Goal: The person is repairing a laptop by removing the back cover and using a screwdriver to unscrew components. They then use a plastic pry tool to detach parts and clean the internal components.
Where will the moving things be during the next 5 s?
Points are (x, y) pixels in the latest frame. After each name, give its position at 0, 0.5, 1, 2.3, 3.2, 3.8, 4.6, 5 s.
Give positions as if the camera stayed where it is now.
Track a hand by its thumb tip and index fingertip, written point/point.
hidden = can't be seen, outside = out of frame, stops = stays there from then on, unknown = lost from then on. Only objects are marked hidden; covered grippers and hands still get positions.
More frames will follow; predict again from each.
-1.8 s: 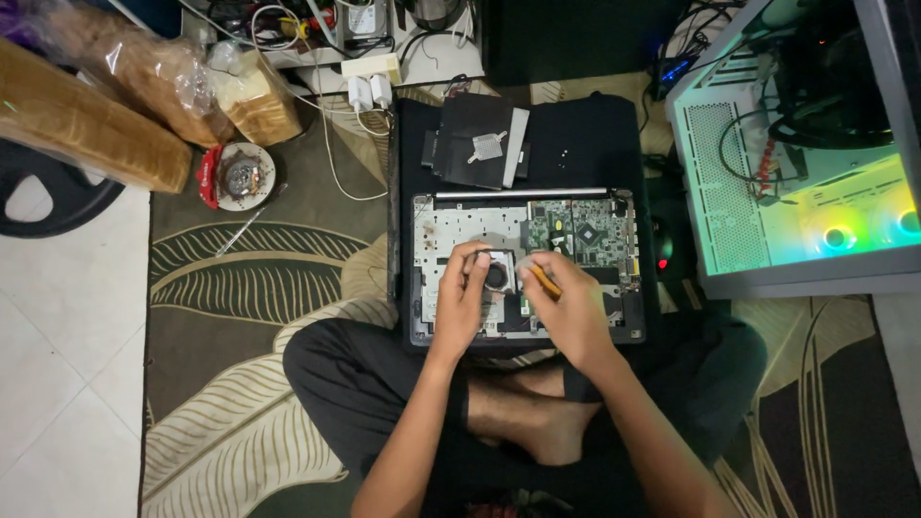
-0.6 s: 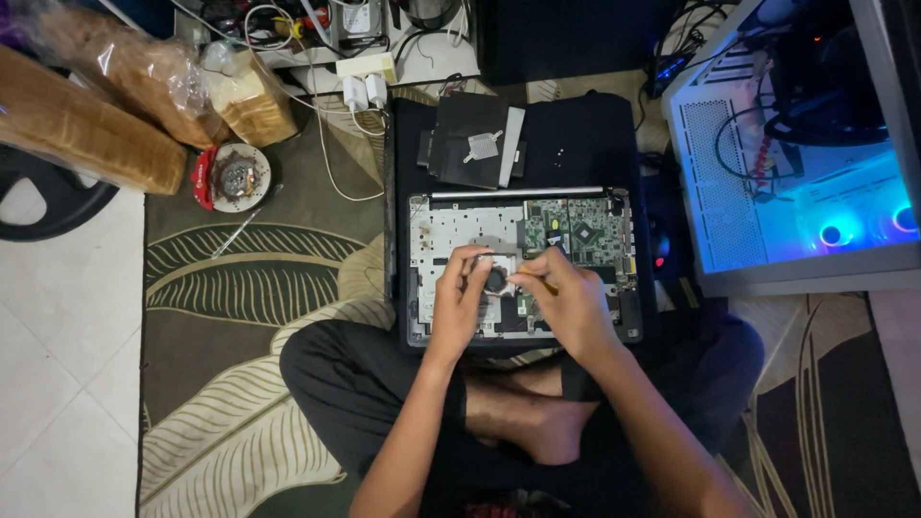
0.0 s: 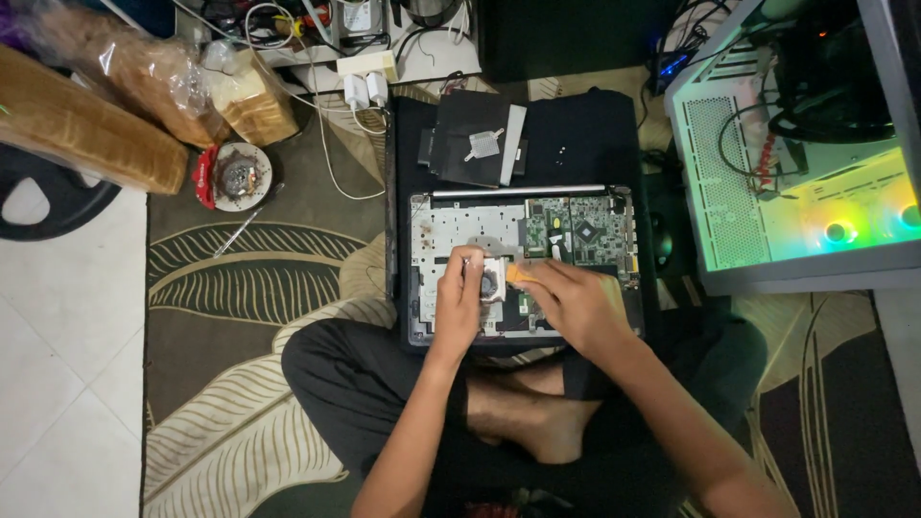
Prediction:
small laptop cooling fan: (491, 281) (496, 286) (494, 287) (491, 257) (483, 255) (489, 287) (511, 290) (469, 146)
orange-handled brush: (527, 275) (532, 278) (527, 283) (592, 264) (506, 304) (549, 282) (558, 315) (635, 319)
left hand: (472, 258)/(490, 263) (483, 258)/(498, 276) (482, 256)/(497, 277) (477, 255)/(477, 234) (471, 250)/(469, 243) (448, 255)/(524, 244) (476, 261)/(550, 255) (511, 152)/(477, 99)
right hand: (519, 280)/(521, 275) (528, 283)/(527, 282) (521, 287)/(520, 286) (561, 254)/(551, 243) (480, 308)/(469, 310) (523, 270)/(512, 262) (521, 311)/(516, 322) (624, 313)/(597, 307)

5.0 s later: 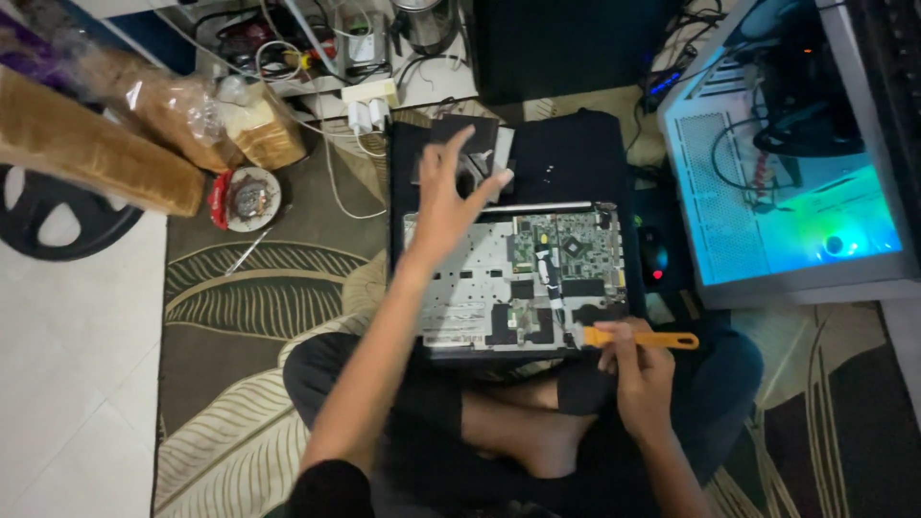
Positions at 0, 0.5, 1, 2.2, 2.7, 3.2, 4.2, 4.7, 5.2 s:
orange-handled brush: (636, 338) (667, 359) (610, 244) (590, 249) stops
black and white screwdriver: (550, 275) (550, 275) (550, 275) (689, 294) (682, 293) (682, 292) (672, 303) stops
left hand: (506, 177)/(473, 127) (500, 174)/(488, 140) (542, 271)/(561, 250) (474, 283)/(473, 272) (467, 281)/(447, 300) (472, 284)/(438, 314) stops
right hand: (623, 333)/(597, 326) (652, 348)/(648, 348) (588, 250)/(609, 208) (677, 304)/(721, 276) (672, 304)/(708, 276) (672, 303)/(709, 275) (647, 309)/(688, 289) (647, 307)/(693, 289) (651, 311)/(694, 294)

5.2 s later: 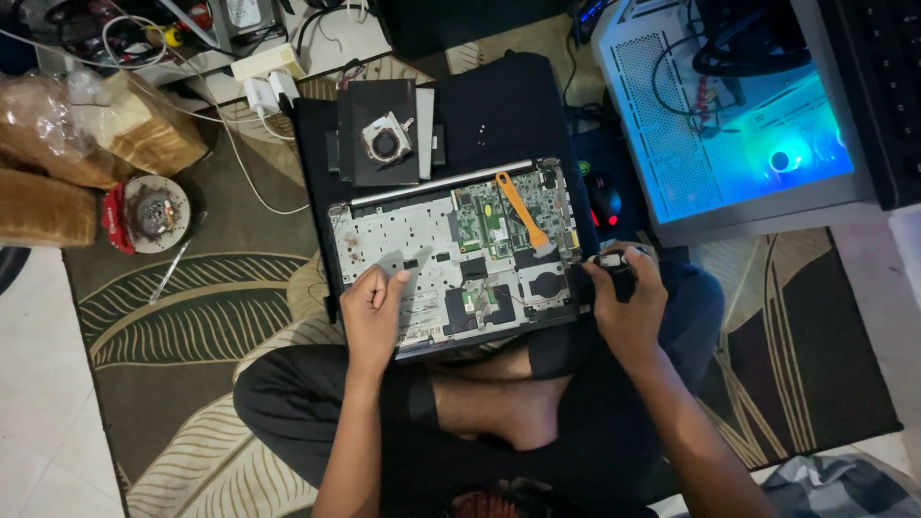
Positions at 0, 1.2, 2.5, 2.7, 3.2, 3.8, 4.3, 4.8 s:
black and white screwdriver: (612, 259) (610, 260) (611, 251) (610, 257) (610, 247) (609, 251) (609, 246) (647, 262)
left hand: (403, 269)/(375, 312) (402, 268)/(371, 309) (401, 266)/(370, 308) (401, 265)/(369, 307) (397, 261)/(376, 299) (394, 260)/(381, 296) (396, 261)/(383, 296) (490, 287)/(491, 278)
right hand: (593, 265)/(632, 243) (589, 266)/(634, 244) (592, 265)/(641, 232) (586, 262)/(636, 231) (593, 259)/(641, 228) (586, 263)/(642, 220) (590, 257)/(643, 221) (612, 269)/(712, 235)

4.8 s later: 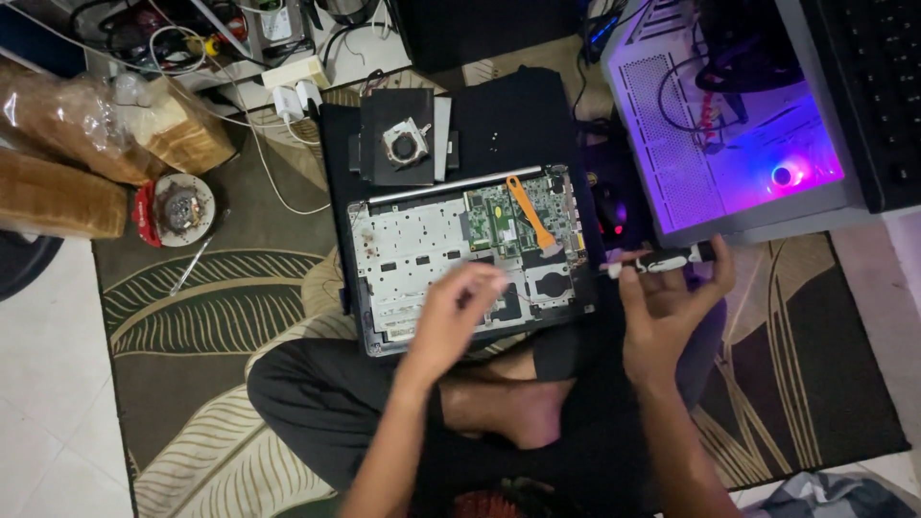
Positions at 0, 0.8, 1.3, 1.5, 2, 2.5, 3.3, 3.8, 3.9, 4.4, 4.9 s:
black and white screwdriver: (659, 262) (647, 310) (625, 301) (539, 298) (486, 280) (482, 282) (453, 313) (445, 308) (453, 308) stops
left hand: (507, 282)/(509, 275) (492, 142)/(495, 135) (428, 210)/(431, 197) (415, 276)/(396, 248) (431, 294)/(412, 258) stops
right hand: (625, 269)/(722, 237) (627, 321)/(685, 291) (600, 311)/(666, 280) (505, 313)/(563, 271) (485, 298)/(511, 260) (475, 297)/(500, 259) (455, 318)/(440, 311) (436, 324)/(425, 314) (441, 320)/(435, 308) (445, 317)/(451, 294) (448, 315)/(450, 287)

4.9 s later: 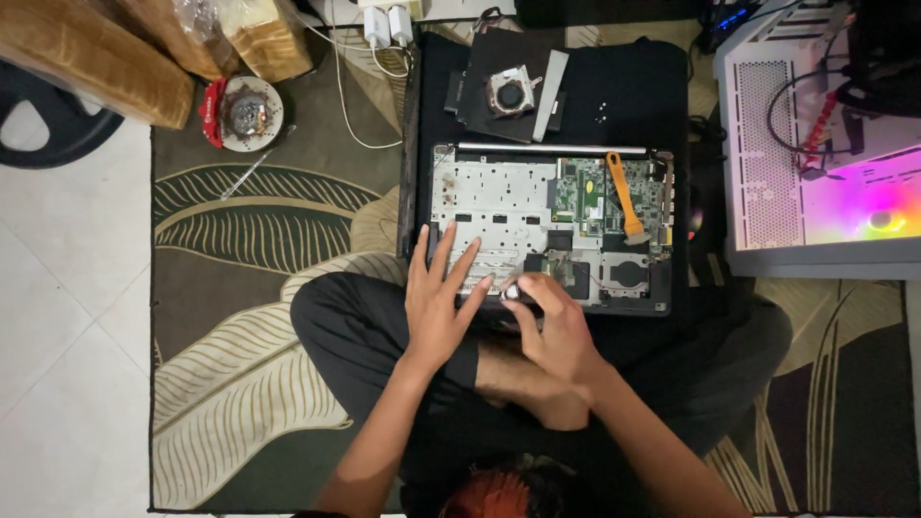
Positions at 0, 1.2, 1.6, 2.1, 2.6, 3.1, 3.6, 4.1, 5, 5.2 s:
orange-handled brush: (625, 197) (625, 197) (625, 197) (625, 197) (625, 197) (625, 197) (625, 197) (625, 197) (673, 202) (743, 268)
black and white screwdriver: (514, 292) (623, 293) (728, 313) (711, 343) (634, 339) (499, 314) (497, 308) (549, 240) (564, 251) (564, 251)
thin black laptop part: hidden hidden hidden hidden hidden hidden hidden hidden (540, 316) (573, 297)
left hand: (490, 279)/(479, 240) (562, 314)/(564, 302) (597, 214)/(608, 207) (595, 125)/(612, 101) (494, 324)/(501, 314) (464, 337)/(432, 287) (458, 316)/(434, 283) (449, 297)/(426, 273) (550, 305)/(542, 292) (585, 293)/(581, 290)
right hand: (505, 304)/(519, 278) (590, 306)/(693, 271) (716, 319)/(771, 295) (713, 358)/(732, 309) (622, 345)/(612, 309) (501, 320)/(490, 298) (487, 315)/(490, 307) (552, 251)/(555, 224) (673, 228)/(670, 234) (725, 272)/(717, 271)

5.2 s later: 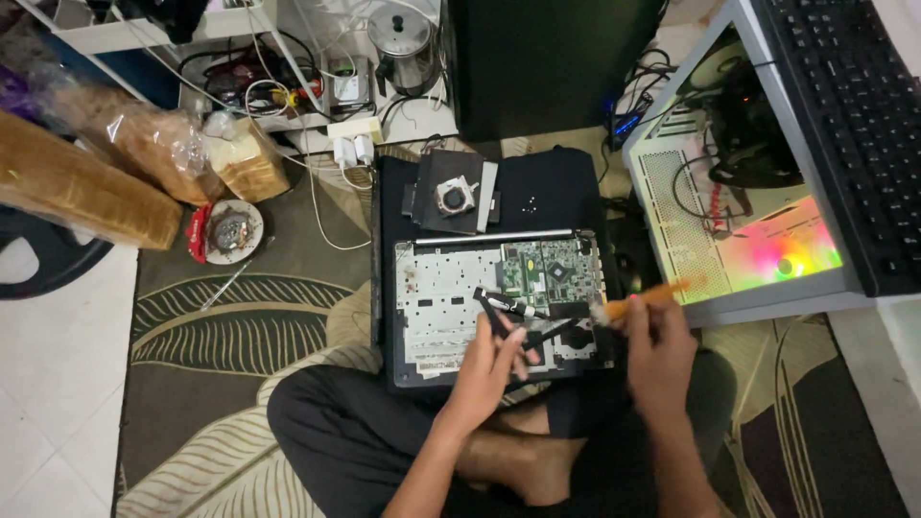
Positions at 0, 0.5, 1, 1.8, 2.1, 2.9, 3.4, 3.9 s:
orange-handled brush: (643, 299) (591, 350) (581, 345) (566, 332) (571, 336) (587, 327) (650, 334) (576, 365)
left hand: (521, 334)/(518, 333) (532, 340)/(530, 344) (538, 348)/(530, 347) (541, 354)/(535, 330) (543, 353)/(538, 359) (535, 348)/(530, 340) (537, 348)/(538, 346) (542, 354)/(528, 370)
right hand: (634, 306)/(631, 307) (576, 350)/(575, 351) (572, 350)/(568, 353) (542, 327)/(540, 325) (547, 334)/(552, 360) (576, 331)/(585, 348) (634, 327)/(619, 335) (576, 368)/(567, 349)

